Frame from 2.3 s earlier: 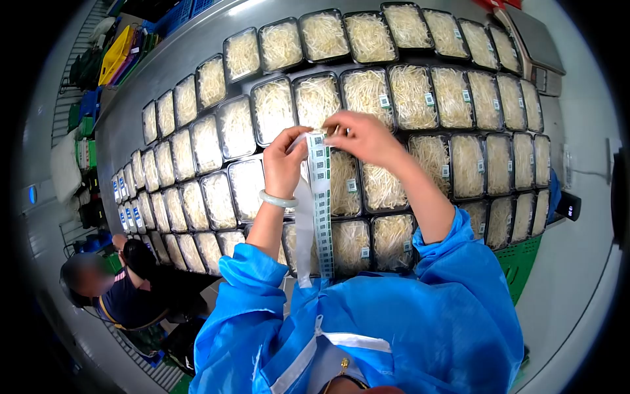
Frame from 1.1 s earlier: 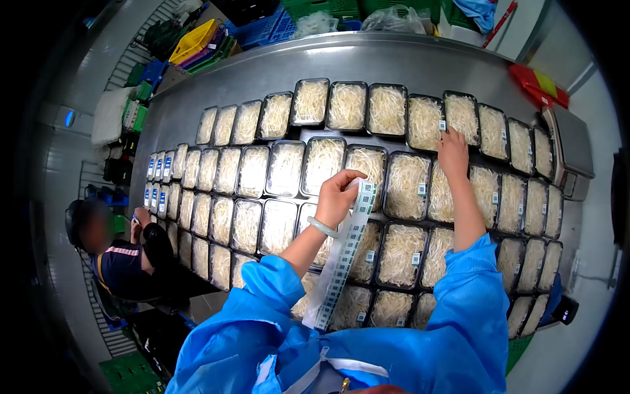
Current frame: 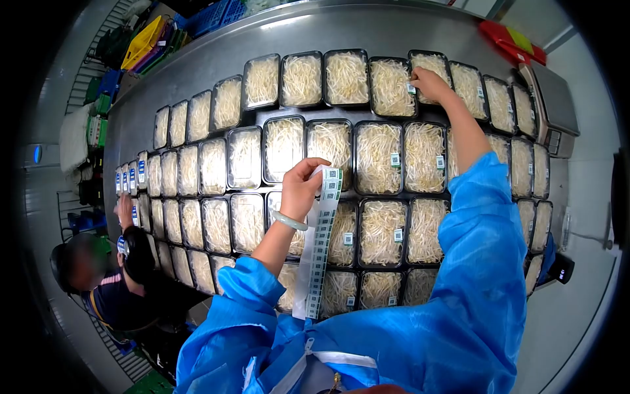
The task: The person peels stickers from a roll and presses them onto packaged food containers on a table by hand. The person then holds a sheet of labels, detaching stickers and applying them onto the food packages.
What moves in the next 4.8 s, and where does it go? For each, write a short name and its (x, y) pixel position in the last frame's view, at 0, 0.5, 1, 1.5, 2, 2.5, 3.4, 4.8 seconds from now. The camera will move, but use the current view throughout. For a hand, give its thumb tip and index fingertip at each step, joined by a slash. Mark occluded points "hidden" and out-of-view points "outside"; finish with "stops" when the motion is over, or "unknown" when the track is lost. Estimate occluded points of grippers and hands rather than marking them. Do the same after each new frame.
strip of green QR-code stickers: (321, 234) (319, 231) (317, 230) (322, 238) (317, 233) (305, 244) (274, 254) (260, 257)
left hand: (326, 170)/(329, 164) (323, 168)/(325, 163) (325, 169)/(325, 171) (318, 182)/(313, 185) (317, 174)/(319, 165) (301, 187)/(302, 189) (264, 206)/(266, 202) (246, 220)/(241, 213)
right hand: (412, 80)/(414, 77) (410, 83)/(414, 78) (337, 178)/(341, 171) (446, 75)/(448, 82) (349, 140)/(350, 131) (363, 75)/(366, 83) (275, 210)/(273, 197) (310, 76)/(323, 74)

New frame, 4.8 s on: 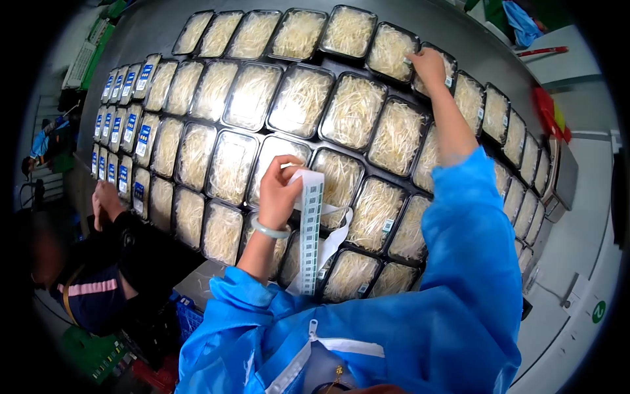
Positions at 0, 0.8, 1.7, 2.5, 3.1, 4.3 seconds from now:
strip of green QR-code stickers: (311, 227) (326, 257) (285, 276) (267, 268) (255, 273) (220, 280)
left hand: (306, 175)/(301, 164) (321, 213)/(309, 223) (274, 249)/(272, 245) (260, 239)/(257, 237) (250, 252)/(245, 251) (217, 271)/(215, 269)
right hand: (409, 55)/(419, 59) (419, 150)/(416, 154) (377, 134)/(376, 139) (275, 243)/(284, 237) (345, 200)/(359, 205) (250, 217)/(265, 213)

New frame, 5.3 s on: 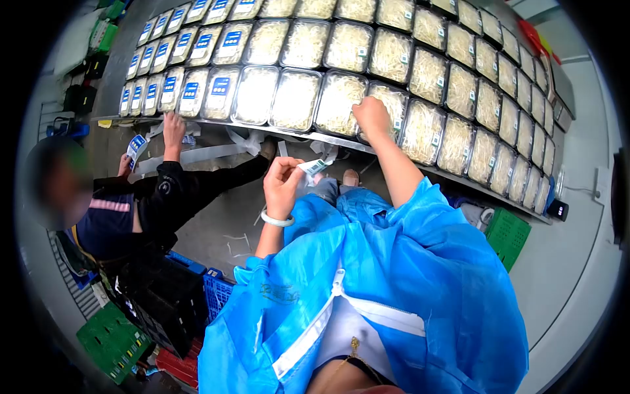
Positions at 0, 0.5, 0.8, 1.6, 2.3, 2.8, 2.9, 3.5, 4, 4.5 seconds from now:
strip of green QR-code stickers: (314, 168) (288, 166) (236, 153) (216, 152) (190, 131) (99, 104) (106, 76) (237, 26) (244, 19) (249, 20)
left hand: (301, 168)/(297, 164) (276, 162)/(273, 163) (229, 153)/(224, 158) (212, 146)/(210, 145) (189, 132)/(189, 124) (97, 95)/(99, 97) (106, 68)/(106, 73) (251, 5)/(254, 2) outside (263, 3)/(265, 1)
right hand: (357, 107)/(364, 108) (298, 157)/(302, 149) (308, 102)/(310, 109) (238, 122)/(244, 120) (193, 127)/(195, 115) (315, 38)/(315, 44) (324, 40)/(323, 45) (260, 2)/outside (371, 4)/(371, 9) outside

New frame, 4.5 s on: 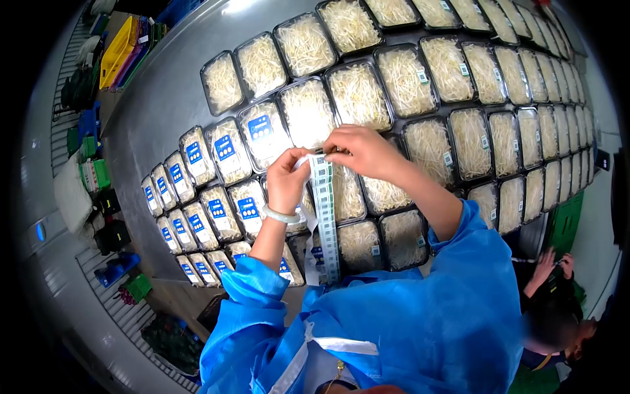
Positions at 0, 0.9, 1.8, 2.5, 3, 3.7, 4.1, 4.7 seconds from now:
strip of green QR-code stickers: (325, 212) (313, 203) (324, 215) (317, 213) (308, 216) (321, 230) (319, 230) (314, 237)
left hand: (310, 161)/(311, 155) (299, 158)/(295, 157) (308, 170)/(303, 173) (297, 170)/(294, 174) (286, 173)/(281, 178) (304, 189)/(303, 189) (302, 189)/(300, 189) (292, 201)/(290, 201)
right hand: (331, 160)/(330, 147) outside (367, 15)/(373, 18) (310, 129)/(308, 125) (319, 37)/(326, 38) (371, 94)/(372, 96) (373, 94)/(386, 94) (328, 116)/(331, 119)

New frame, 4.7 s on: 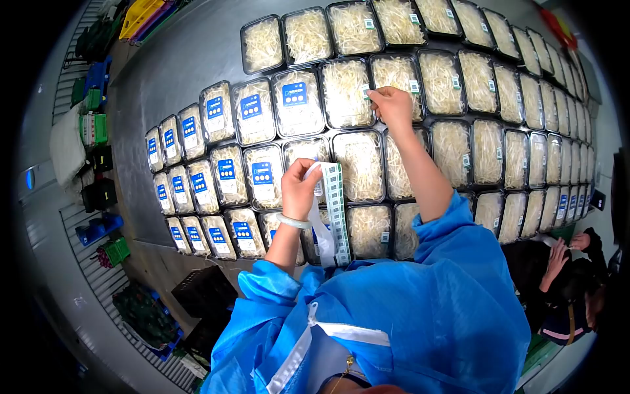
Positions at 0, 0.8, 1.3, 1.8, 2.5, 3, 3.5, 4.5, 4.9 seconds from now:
strip of green QR-code stickers: (336, 209) (326, 230) (316, 244) (292, 268) (271, 281) (263, 276) (263, 275) (234, 261) (197, 251)
left hand: (320, 168)/(318, 168) (307, 194)/(305, 192) (299, 220)/(298, 219) (279, 254)/(277, 248) (266, 276)/(263, 276) (258, 271)/(257, 267) (257, 267)/(257, 264) (217, 249)/(217, 247) (177, 232)/(177, 232)
right hand: (370, 94)/(370, 98) (351, 111)/(358, 105) (382, 176)/(383, 177) (343, 194)/(356, 187) (340, 238)/(342, 239) (341, 240)/(351, 242) (275, 272)/(280, 268) (296, 212)/(301, 209) (322, 175)/(333, 173)

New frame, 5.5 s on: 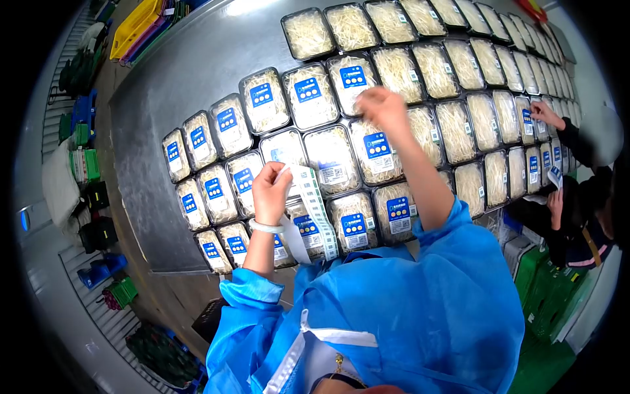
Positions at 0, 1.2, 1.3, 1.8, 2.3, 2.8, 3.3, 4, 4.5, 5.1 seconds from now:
strip of green QR-code stickers: (313, 205) (324, 181) (326, 179) (318, 174) (318, 180) (312, 178) (320, 191) (304, 201) (297, 206) (293, 209)
left hand: (290, 170)/(288, 171) (307, 143)/(303, 146) (311, 143)/(305, 146) (303, 139)/(300, 129) (305, 144)/(302, 145) (294, 147)/(291, 146) (306, 155)/(304, 157) (287, 168)/(284, 163) (281, 179)/(279, 177) (273, 181)/(272, 181)
right hand: (355, 99)/(358, 102) (384, 27)/(385, 32) (376, 20)/(379, 26) (336, 39)/(342, 43) (324, 45)/(326, 46) (317, 27)/(327, 23) (325, 117)/(329, 116) (301, 116)/(308, 112) (286, 173)/(285, 164) (275, 92)/(280, 90)

